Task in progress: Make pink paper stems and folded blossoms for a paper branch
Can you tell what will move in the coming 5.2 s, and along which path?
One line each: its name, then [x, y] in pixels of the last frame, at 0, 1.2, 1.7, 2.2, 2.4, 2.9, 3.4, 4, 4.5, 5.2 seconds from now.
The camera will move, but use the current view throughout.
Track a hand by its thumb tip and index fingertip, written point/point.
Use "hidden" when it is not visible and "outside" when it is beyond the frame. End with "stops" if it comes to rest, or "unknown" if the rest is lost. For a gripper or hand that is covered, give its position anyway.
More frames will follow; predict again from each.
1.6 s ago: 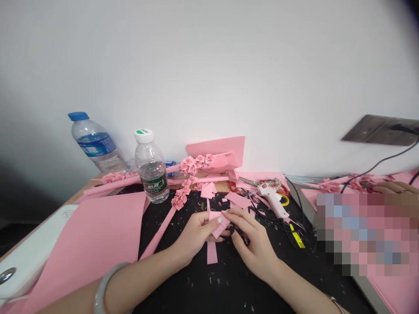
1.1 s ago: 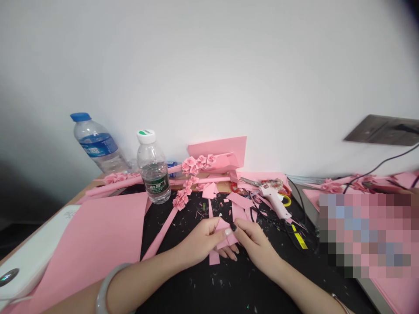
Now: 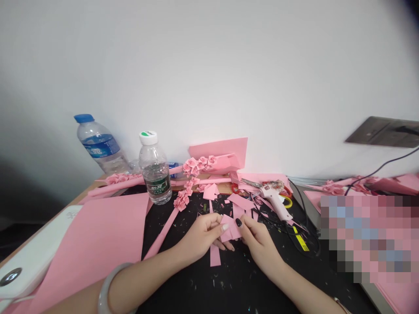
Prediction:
left hand: [232, 224]/[230, 231] [224, 225]/[227, 211] [219, 226]/[230, 214] [224, 215]/[229, 225] [226, 215]/[227, 233] [231, 221]/[228, 234] [231, 224]/[228, 236] [234, 231]/[231, 240] [235, 229]/[234, 242] [231, 224]/[230, 234]
right hand: [238, 222]/[246, 237] [233, 231]/[230, 233] [232, 235]/[227, 237] [237, 221]/[234, 225] [235, 223]/[232, 226] [235, 221]/[231, 224] [234, 223]/[232, 227] [234, 224]/[236, 235] [234, 223]/[237, 235] [233, 231]/[229, 219]

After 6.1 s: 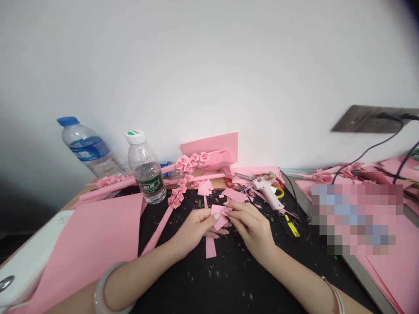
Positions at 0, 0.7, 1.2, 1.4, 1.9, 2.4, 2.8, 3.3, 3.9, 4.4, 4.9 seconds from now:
small folded pink paper: [219, 217] [218, 226] [219, 226] [219, 226] [219, 227] [217, 225] [220, 225] [222, 221] [222, 217] stops
left hand: [221, 214]/[227, 219] [223, 215]/[228, 221] [225, 220]/[227, 226] [229, 227]/[227, 229] [227, 227]/[226, 231] [226, 222]/[227, 225] [225, 221]/[225, 228] [223, 217]/[220, 233] [223, 214]/[225, 220] [223, 214]/[222, 224] [225, 217]/[221, 225]
right hand: [232, 218]/[224, 216] [230, 220]/[230, 227] [230, 218]/[232, 225] [230, 219]/[233, 225] [229, 219]/[233, 224] [227, 219]/[233, 228] [231, 215]/[235, 228] [235, 210]/[236, 215] [229, 217]/[237, 226] [226, 221]/[233, 230] [224, 223]/[230, 231]

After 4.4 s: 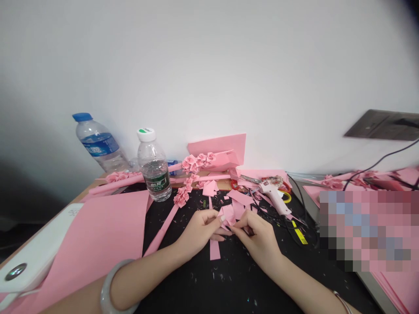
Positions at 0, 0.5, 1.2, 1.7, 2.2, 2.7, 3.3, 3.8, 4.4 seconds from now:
left hand: [229, 216]/[227, 226] [232, 219]/[227, 228] [229, 217]/[229, 224] [230, 219]/[230, 226] [233, 226]/[233, 224] [234, 231]/[234, 231] [236, 228]/[232, 227] [235, 226]/[236, 222] [231, 225]/[230, 225]
right hand: [232, 223]/[239, 233] [230, 226]/[236, 234] [234, 220]/[242, 232] [233, 222]/[245, 236] [234, 221]/[246, 236] [233, 222]/[243, 238] [234, 221]/[240, 235] [241, 213]/[242, 222] [236, 221]/[237, 221]

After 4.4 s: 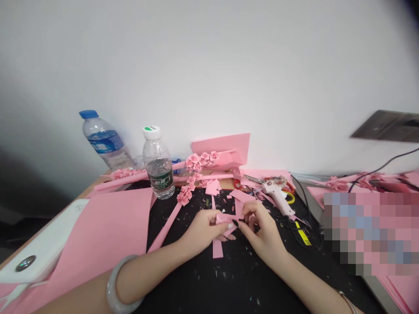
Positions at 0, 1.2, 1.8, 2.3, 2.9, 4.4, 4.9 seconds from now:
small folded pink paper: [226, 223] [226, 222] [226, 224] [229, 228] [228, 223] [234, 223] [230, 216]
left hand: [234, 224]/[233, 224] [233, 228]/[236, 228] [235, 232]/[237, 235] [239, 239]/[242, 244] [241, 232]/[244, 234] [236, 226]/[239, 228] [229, 216]/[230, 201]
right hand: [239, 220]/[240, 220] [237, 223]/[233, 225] [235, 225]/[232, 227] [237, 225]/[241, 238] [243, 226]/[231, 229] [242, 219]/[244, 227] [235, 227]/[232, 215]

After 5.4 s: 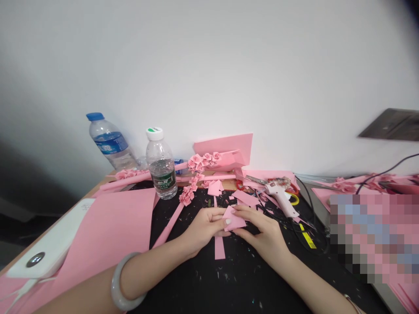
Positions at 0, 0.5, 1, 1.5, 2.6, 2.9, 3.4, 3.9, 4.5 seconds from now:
small folded pink paper: [234, 219] [233, 219] [233, 218] [231, 220] [232, 225] stops
left hand: [234, 220]/[238, 209] [233, 219]/[238, 211] [235, 221]/[238, 216] [234, 218]/[233, 216] [237, 220]/[237, 226] [238, 223]/[234, 228] [239, 227]/[230, 229] [238, 224]/[233, 226] [237, 224]/[235, 223]
right hand: [236, 227]/[233, 214] [237, 224]/[230, 211] [242, 222]/[243, 230] [242, 222]/[239, 227] [242, 219]/[246, 227] [241, 219]/[246, 227] [238, 220]/[247, 226] [240, 218]/[246, 227] [243, 218]/[249, 231]

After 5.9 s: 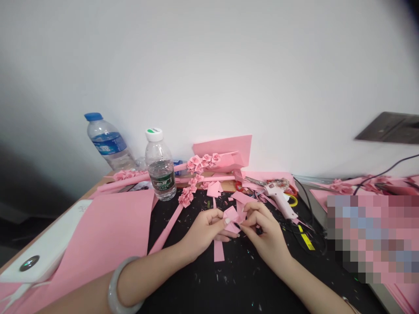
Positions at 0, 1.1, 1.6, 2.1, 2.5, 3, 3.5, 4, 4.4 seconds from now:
small folded pink paper: [231, 220] [231, 219] [233, 218] [229, 223] [229, 224] [231, 227] stops
left hand: [234, 218]/[230, 223] [235, 222]/[230, 225] [235, 223]/[234, 222] [238, 229]/[231, 228] [238, 234]/[231, 218] [238, 236]/[227, 237] [239, 233]/[233, 237] [238, 233]/[227, 237] [235, 234]/[229, 238]
right hand: [243, 222]/[247, 231] [239, 221]/[251, 235] [243, 217]/[249, 230] [242, 220]/[245, 231] [242, 221]/[245, 231] [236, 227]/[240, 234] [241, 218]/[245, 238] [239, 224]/[238, 224] [238, 226]/[238, 225]

